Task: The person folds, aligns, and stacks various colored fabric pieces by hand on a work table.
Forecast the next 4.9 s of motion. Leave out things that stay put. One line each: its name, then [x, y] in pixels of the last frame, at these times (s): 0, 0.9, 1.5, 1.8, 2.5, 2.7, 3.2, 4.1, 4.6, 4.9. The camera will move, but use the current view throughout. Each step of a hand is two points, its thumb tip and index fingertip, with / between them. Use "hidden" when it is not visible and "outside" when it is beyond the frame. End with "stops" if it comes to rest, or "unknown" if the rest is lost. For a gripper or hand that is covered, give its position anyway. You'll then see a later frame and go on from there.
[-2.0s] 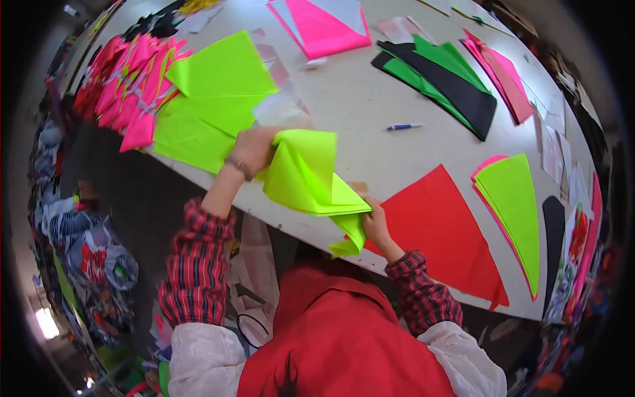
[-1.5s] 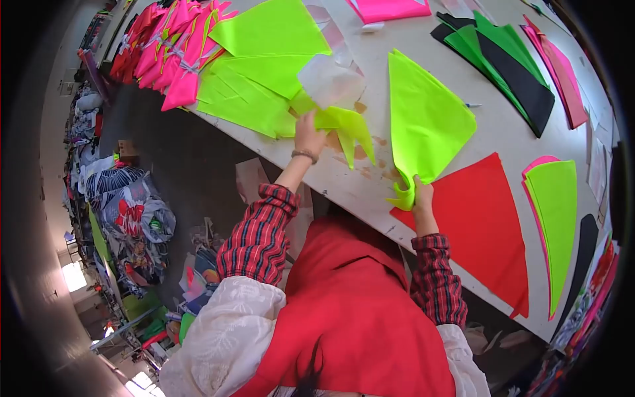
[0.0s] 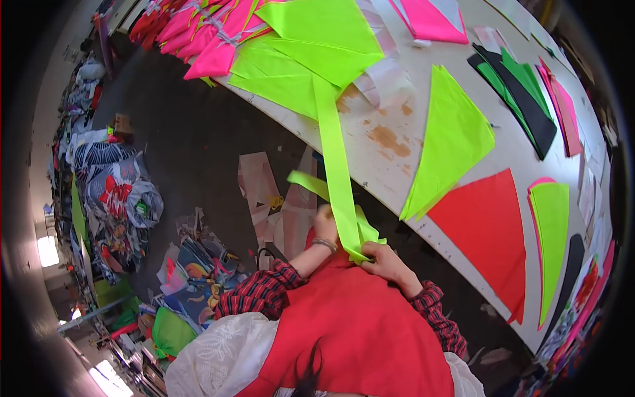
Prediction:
stack of neon yellow-green triangular fabric pieces: [451, 139] [451, 139] [451, 139] [448, 130] [421, 186] [415, 186] [400, 168] [391, 180] [393, 158] [400, 151]
long neon yellow-green fabric scrap: [343, 203] [274, 219] hidden hidden hidden hidden hidden hidden hidden hidden
left hand: [339, 213]/[337, 208] [264, 212]/[263, 203] [428, 171]/[426, 157] [424, 158]/[423, 153] [424, 129]/[419, 145] [412, 161]/[413, 159] [375, 151]/[378, 145] [372, 159]/[376, 156] [377, 122]/[376, 116] [405, 213]/[432, 206]
right hand: [365, 265]/[366, 262] [443, 238]/[447, 230] [464, 167]/[478, 176] [447, 166]/[450, 167] [440, 235]/[438, 231] [440, 236]/[440, 230] [433, 207]/[438, 196] [417, 220]/[421, 208] [420, 217]/[421, 214] [424, 209]/[425, 208]

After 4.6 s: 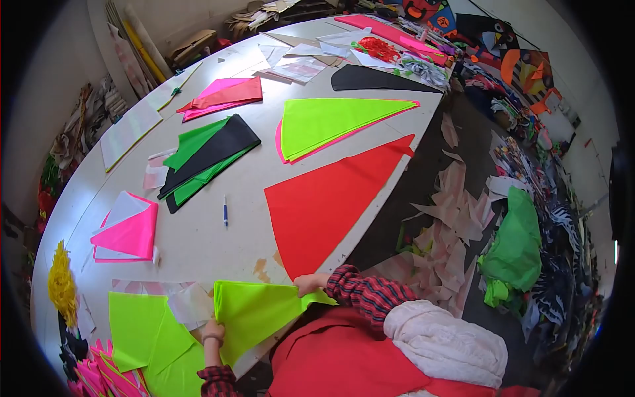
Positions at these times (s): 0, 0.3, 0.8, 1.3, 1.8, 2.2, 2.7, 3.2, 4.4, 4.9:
stack of neon yellow-green triangular fabric pieces: [252, 312] [244, 313] [246, 312] [239, 313] [243, 314] stops
left hand: [221, 327]/[216, 324] [296, 315]/[288, 294] [295, 309]/[283, 293] [280, 294]/[276, 295] [267, 292]/[263, 292] [261, 291]/[260, 288] [262, 288]/[264, 287] stops
right hand: [302, 296]/[300, 292] [295, 292]/[295, 288] [317, 279]/[319, 279] [272, 289]/[279, 298] [243, 283]/[248, 281] [256, 286]/[258, 283] [260, 279]/[262, 279] stops

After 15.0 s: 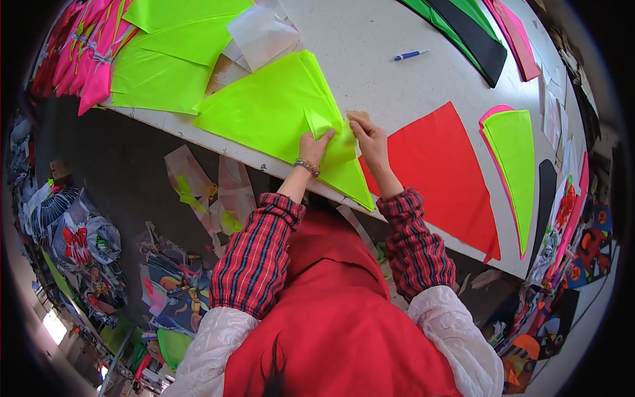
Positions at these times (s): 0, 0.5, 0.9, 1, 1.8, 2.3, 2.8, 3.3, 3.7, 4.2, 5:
stack of neon yellow-green triangular fabric pieces: [279, 110] [279, 111] [280, 110] [279, 110] [288, 119] [278, 112] [277, 125] [338, 157] [472, 323] [523, 317] [528, 265]
left hand: [332, 131]/[330, 133] [327, 131]/[327, 134] [329, 130]/[329, 132] [326, 129]/[326, 131] [284, 127]/[278, 111] [246, 98]/[248, 83] [259, 110]/[257, 104] [305, 119]/[298, 111] [475, 324]/[482, 327] [532, 316]/[535, 319] [531, 260]/[530, 258]
right hand: [353, 124]/[351, 124] [346, 126]/[344, 127] [339, 122]/[341, 126] [342, 121]/[344, 124] [360, 135]/[362, 134] [329, 151]/[350, 129] [335, 149]/[332, 143] [371, 216]/[373, 205] [440, 316]/[455, 310] [496, 310]/[502, 308] [520, 267]/[522, 263]

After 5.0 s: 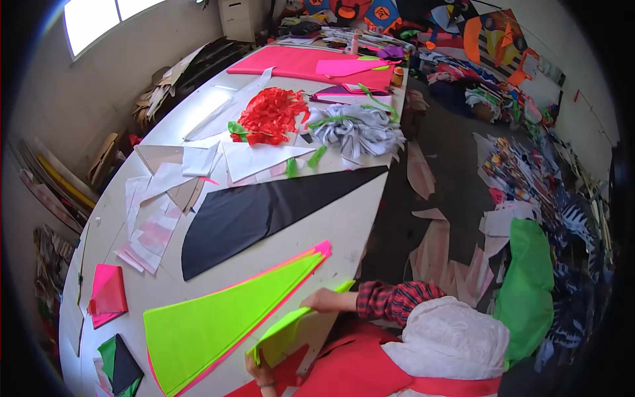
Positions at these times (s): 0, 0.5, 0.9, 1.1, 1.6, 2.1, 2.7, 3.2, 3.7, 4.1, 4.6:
stack of neon yellow-green triangular fabric pieces: [283, 333] [288, 329] [294, 322] [296, 323] [286, 306] [258, 317] [188, 339] [192, 345] [195, 341] stops
left hand: [261, 351]/[259, 350] [267, 337]/[263, 335] [277, 340]/[272, 335] [277, 344]/[274, 338] [249, 318]/[245, 318] [224, 341]/[222, 342] [158, 352]/[148, 347] [204, 348]/[194, 344] [212, 354]/[199, 351] [272, 392]/[266, 391] [274, 373]/[270, 379]
right hand: [312, 306]/[304, 307] [316, 294]/[306, 294] [323, 288]/[313, 289] [327, 286]/[314, 288] [319, 277]/[313, 280] [295, 302]/[290, 302] [206, 327]/[204, 327] [211, 328]/[212, 327] [274, 313]/[275, 314] [298, 321]/[298, 323] [317, 295]/[316, 298]

